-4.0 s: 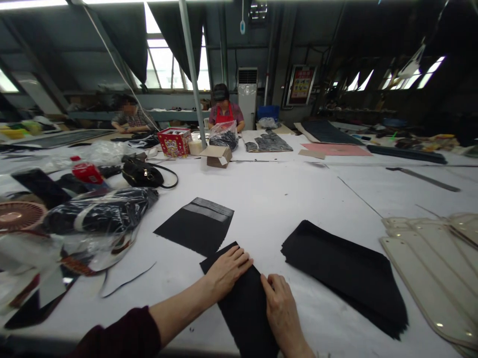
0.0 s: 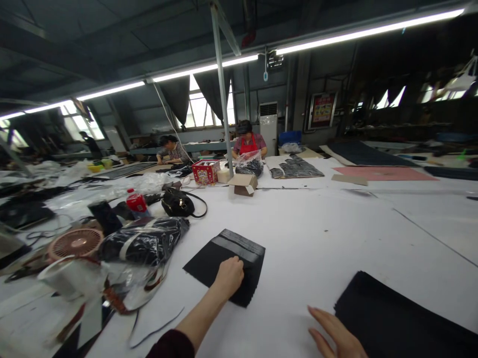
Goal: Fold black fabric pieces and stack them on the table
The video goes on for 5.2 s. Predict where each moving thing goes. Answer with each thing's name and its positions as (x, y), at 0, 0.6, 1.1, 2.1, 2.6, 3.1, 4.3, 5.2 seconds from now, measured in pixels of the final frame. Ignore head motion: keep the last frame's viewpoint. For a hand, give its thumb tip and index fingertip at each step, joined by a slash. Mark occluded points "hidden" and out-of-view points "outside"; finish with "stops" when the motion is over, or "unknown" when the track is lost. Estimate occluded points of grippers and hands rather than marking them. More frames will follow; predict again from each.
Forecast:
black fabric piece: (222, 268) (201, 256) (220, 311) outside outside outside outside outside
left hand: (241, 269)/(242, 274) (193, 250)/(198, 249) (237, 284)/(240, 284) (294, 341)/(302, 332) (289, 329)/(299, 312) (287, 327)/(295, 308) (290, 330)/(298, 315) (318, 346)/(302, 326)

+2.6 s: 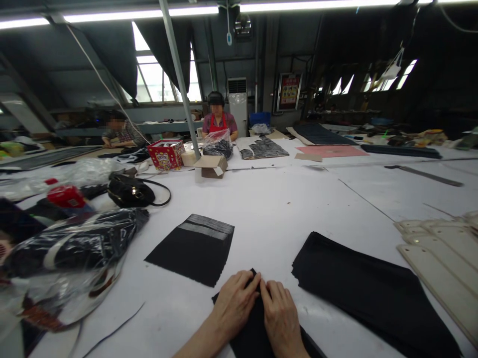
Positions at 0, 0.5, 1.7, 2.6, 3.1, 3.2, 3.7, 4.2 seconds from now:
black fabric piece: (258, 326) (256, 323) (260, 337) (266, 345) (264, 345) (264, 347) stops
left hand: (254, 293)/(263, 277) (253, 292)/(260, 274) (255, 294)/(262, 279) (278, 300)/(265, 288) (275, 317)/(288, 309) (278, 331)/(295, 317) (280, 346)/(308, 334) (292, 357)/(325, 356)
right hand: (269, 297)/(258, 280) (268, 296)/(258, 282) (282, 314)/(269, 294) (303, 343)/(288, 323) (303, 344)/(291, 328) (304, 346)/(291, 329) outside/(306, 349) outside

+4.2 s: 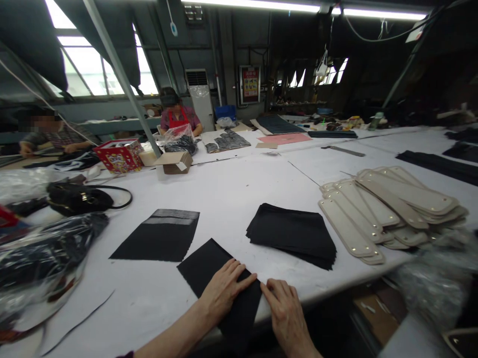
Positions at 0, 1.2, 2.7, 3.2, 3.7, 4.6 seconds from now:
black fabric piece: (223, 288) (267, 261) (293, 230) stops
black fabric piece: (155, 239) (155, 239) (154, 241) (153, 241) (31, 252) (214, 277)
left hand: (240, 285)/(259, 275) (254, 242)/(255, 246) (173, 233)/(177, 236) (163, 226)/(164, 229) (23, 239)/(29, 237) (207, 263)/(211, 252)
right hand: (273, 299)/(259, 284) (288, 252)/(281, 252) (225, 246)/(220, 236) (187, 234)/(181, 238) (182, 234)/(179, 238) (220, 249)/(216, 247)

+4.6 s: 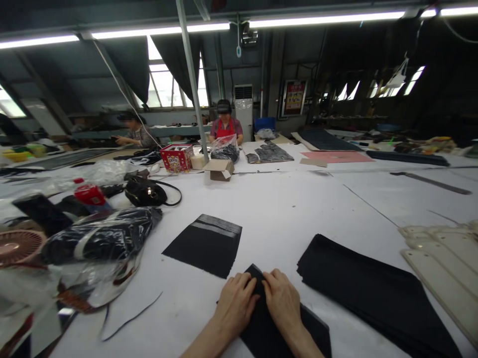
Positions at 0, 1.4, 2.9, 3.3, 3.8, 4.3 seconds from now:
black fabric piece: (265, 320) (257, 305) (263, 320) (267, 327) (271, 326) (276, 334)
left hand: (254, 296)/(260, 283) (255, 285)/(260, 268) (252, 287)/(261, 272) (255, 288)/(264, 275) (264, 295)/(274, 282) (271, 308)/(286, 292)
right hand: (269, 282)/(263, 277) (271, 290)/(260, 275) (275, 291)/(262, 279) (283, 298)/(270, 286) (293, 308)/(279, 296) (306, 319)/(290, 307)

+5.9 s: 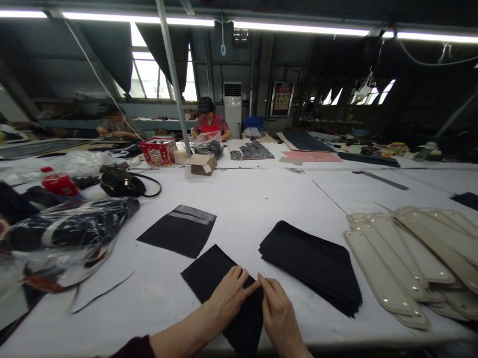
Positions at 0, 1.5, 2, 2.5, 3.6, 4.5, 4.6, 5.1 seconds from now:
black fabric piece: (228, 293) (307, 246) (287, 242) stops
black fabric piece: (178, 233) (178, 233) (178, 233) (178, 233) (80, 229) (219, 286) (216, 286) (211, 284)
left hand: (248, 296)/(261, 280) (289, 237)/(293, 227) (254, 233)/(252, 227) (193, 233)/(197, 236) (76, 212)/(81, 214) (212, 277)/(217, 265) (211, 274)/(216, 264) (210, 266)/(217, 250)
right hand: (273, 300)/(259, 280) (322, 240)/(309, 237) unknown

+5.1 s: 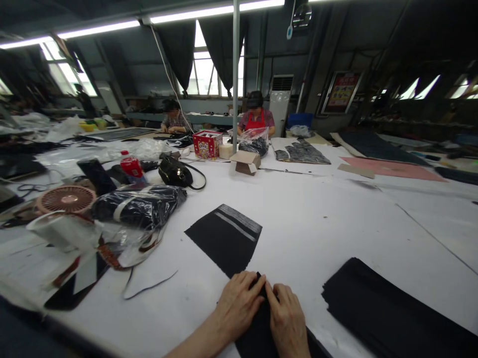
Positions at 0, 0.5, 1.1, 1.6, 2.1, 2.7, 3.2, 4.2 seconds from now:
black fabric piece: (261, 328) (260, 323) (258, 326) (264, 338) (269, 352) (275, 355) outside outside
left hand: (259, 298)/(268, 279) (260, 297)/(267, 277) (257, 289)/(265, 275) (258, 296)/(264, 277) (263, 298)/(269, 284) (265, 312)/(281, 297) (274, 326)/(293, 314) outside/(322, 354)
right hand: (273, 299)/(264, 281) (272, 299)/(262, 283) (269, 295)/(261, 280) (278, 304)/(266, 287) (279, 305)/(268, 289) (296, 325)/(282, 309) (311, 346)/(295, 328) outside

